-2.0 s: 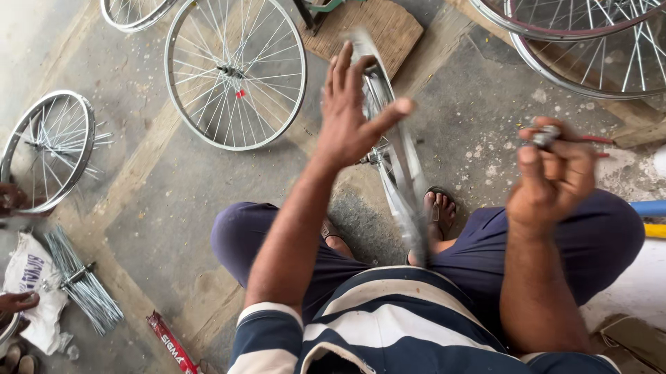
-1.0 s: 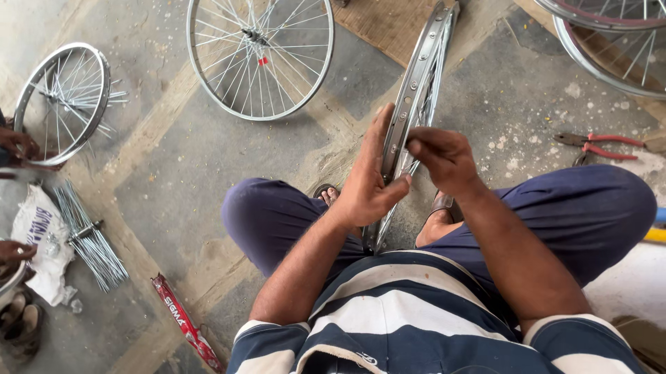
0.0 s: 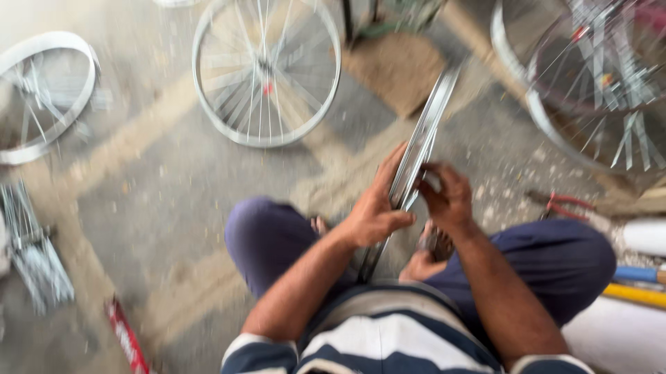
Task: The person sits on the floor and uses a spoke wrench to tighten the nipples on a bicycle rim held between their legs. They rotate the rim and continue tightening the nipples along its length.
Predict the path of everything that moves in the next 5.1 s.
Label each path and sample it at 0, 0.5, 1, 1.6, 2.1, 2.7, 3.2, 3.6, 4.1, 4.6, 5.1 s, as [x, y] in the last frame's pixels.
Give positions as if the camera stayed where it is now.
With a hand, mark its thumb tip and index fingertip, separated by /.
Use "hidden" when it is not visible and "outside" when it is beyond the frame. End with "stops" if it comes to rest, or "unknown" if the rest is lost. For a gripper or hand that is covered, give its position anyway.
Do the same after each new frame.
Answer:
silver spoked bicycle wheel: [412, 171] [417, 175] [418, 181] [424, 176] [425, 176] [430, 176] [432, 176] [447, 180] [446, 177] [445, 175] [429, 173]
small metal spoke wrench: [425, 177] [432, 173] [442, 184] hidden hidden hidden hidden hidden [460, 193] [455, 188] [449, 180]
left hand: [408, 219]/[407, 144] [436, 209]/[402, 138] [408, 168]/[428, 170] [421, 161]/[441, 168] [405, 149]/[436, 159] [431, 159]/[448, 164] [426, 167]/[444, 165] [435, 181]/[451, 176] [424, 186]/[445, 184] [425, 178]/[440, 177] [396, 153]/[416, 143]
right hand: [416, 180]/[418, 166] [416, 179]/[418, 156] [422, 181]/[434, 167] [434, 184]/[421, 160] [417, 161]/[435, 155] [436, 179]/[432, 152] [438, 178]/[446, 158] [449, 200]/[442, 173] [429, 186]/[444, 174] [433, 192]/[432, 167] [430, 174]/[440, 159]

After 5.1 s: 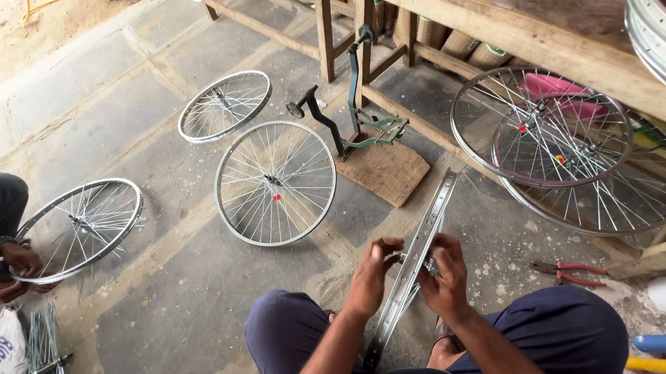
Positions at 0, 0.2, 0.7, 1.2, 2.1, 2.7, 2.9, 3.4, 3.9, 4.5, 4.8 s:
silver spoked bicycle wheel: [413, 262] [416, 263] [419, 268] [411, 263] [413, 263] [417, 260] [418, 258] [419, 264] [416, 266] [420, 272] [432, 274]
small metal spoke wrench: [431, 267] [433, 264] [436, 266] [427, 266] [427, 269] [427, 272] [433, 271] [438, 272] [431, 274] [438, 276] [452, 281]
left hand: [380, 248]/[398, 237] [430, 294]/[405, 235] [430, 294]/[411, 239] [419, 294]/[402, 241] [423, 299]/[399, 243] [426, 300]/[390, 243] [428, 302]/[393, 244] [429, 305]/[395, 248] [430, 302]/[394, 243] [436, 308]/[403, 249] [440, 326]/[423, 268]
right hand: [413, 263]/[419, 249] [423, 263]/[423, 247] [425, 269]/[423, 255] [420, 265]/[417, 253] [421, 256]/[404, 249] [403, 270]/[433, 275] [415, 266]/[420, 259] [425, 272]/[421, 260] [418, 277]/[410, 250] [426, 275]/[433, 267] [438, 282]/[439, 272]

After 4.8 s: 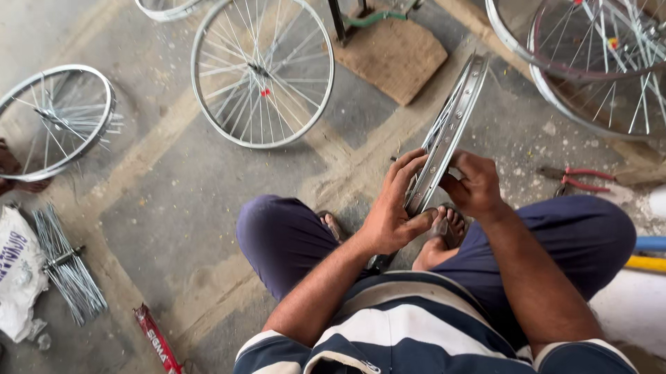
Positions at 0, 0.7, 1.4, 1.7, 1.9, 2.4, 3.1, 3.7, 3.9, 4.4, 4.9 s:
silver spoked bicycle wheel: [433, 164] [420, 163] [428, 159] [421, 159] [416, 152] [412, 150] [407, 153] [417, 150] [417, 150] [419, 152] [422, 150]
small metal spoke wrench: [454, 172] [442, 153] [435, 166] [433, 172] [430, 170] [421, 165] [428, 165] [433, 164] [435, 164] [434, 170] [433, 177]
left hand: [435, 215]/[424, 157] [410, 233]/[406, 181] [399, 252]/[396, 216] [408, 229]/[393, 180] [425, 187]/[393, 130] [425, 181]/[389, 127] [419, 181]/[382, 130] [430, 188]/[396, 134] [431, 189]/[396, 132] [426, 196]/[403, 141] [429, 207]/[391, 143]
right hand: [438, 174]/[441, 163] [438, 164]/[448, 152] [423, 180]/[423, 157] [424, 171]/[428, 161] [422, 155]/[419, 146] [409, 162]/[420, 154] [413, 162]/[394, 148] [428, 165]/[421, 144] [414, 166]/[422, 145] [407, 171]/[400, 154] [408, 173]/[425, 166]

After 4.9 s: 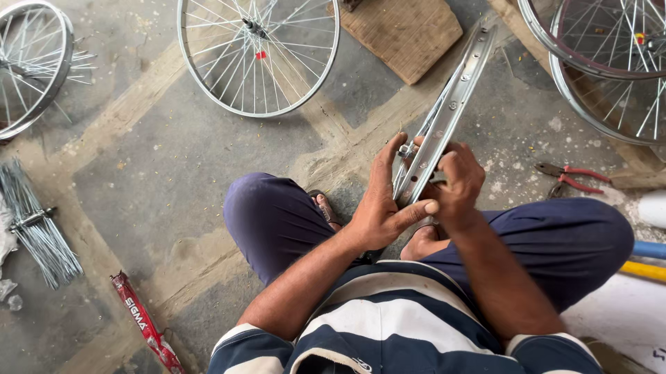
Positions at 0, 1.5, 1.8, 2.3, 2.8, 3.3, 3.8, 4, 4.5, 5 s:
small metal spoke wrench: [438, 177] [437, 177] hidden hidden hidden [430, 162] [433, 162] [435, 162] [436, 165] [437, 168]
left hand: [433, 211]/[398, 136] [436, 211]/[406, 140] [437, 214]/[403, 142] [437, 212]/[404, 143] [427, 208]/[392, 139] [427, 201]/[391, 139] [425, 193]/[385, 129] [433, 197]/[395, 132] [430, 199]/[393, 134] [434, 210]/[397, 142]
right hand: [411, 169]/[431, 164] [413, 170]/[429, 165] [439, 180]/[429, 151] [417, 181]/[405, 153] [427, 170]/[405, 147] [413, 162]/[428, 152] [413, 159]/[405, 132] [412, 154]/[436, 146] [426, 153]/[411, 131] [432, 178]/[425, 146]

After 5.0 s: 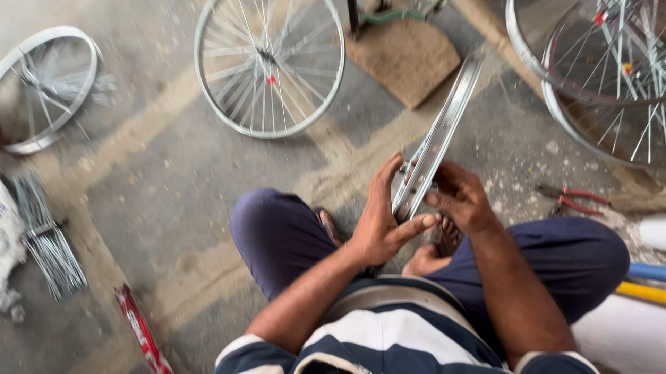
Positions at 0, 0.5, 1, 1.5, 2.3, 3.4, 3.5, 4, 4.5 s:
silver spoked bicycle wheel: [426, 166] [423, 164] [419, 168] [424, 167] [431, 167] [416, 169] [413, 170] [416, 168] [418, 167]
left hand: [430, 223]/[395, 159] [427, 225]/[393, 161] [433, 197]/[415, 124] [420, 226]/[403, 160] [428, 226]/[394, 160] [425, 212]/[391, 147] [421, 213]/[389, 149] [428, 216]/[396, 148] [428, 217]/[392, 148]
right hand: [429, 194]/[422, 164] [411, 186]/[427, 172] [437, 182]/[436, 168] [433, 172]/[426, 170] [419, 186]/[428, 172] [394, 176]/[391, 157] [410, 175]/[394, 158] [410, 184]/[420, 163] [414, 174]/[428, 154]

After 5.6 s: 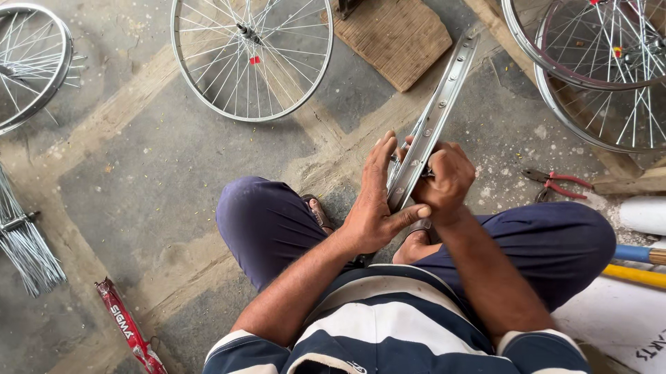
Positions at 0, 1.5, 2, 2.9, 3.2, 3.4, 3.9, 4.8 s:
left hand: [428, 215]/[390, 141] [415, 203]/[391, 135] [418, 202]/[388, 134] [424, 211]/[387, 138] [426, 211]/[390, 139] [432, 214]/[397, 145] [427, 210]/[398, 145] [425, 202]/[399, 140]
right hand: [400, 159]/[418, 161] [434, 166]/[434, 152] [416, 158]/[414, 144] [409, 166]/[424, 148] [427, 171]/[430, 158] [425, 179]/[413, 152] [405, 165]/[409, 146] [431, 166]/[414, 139]

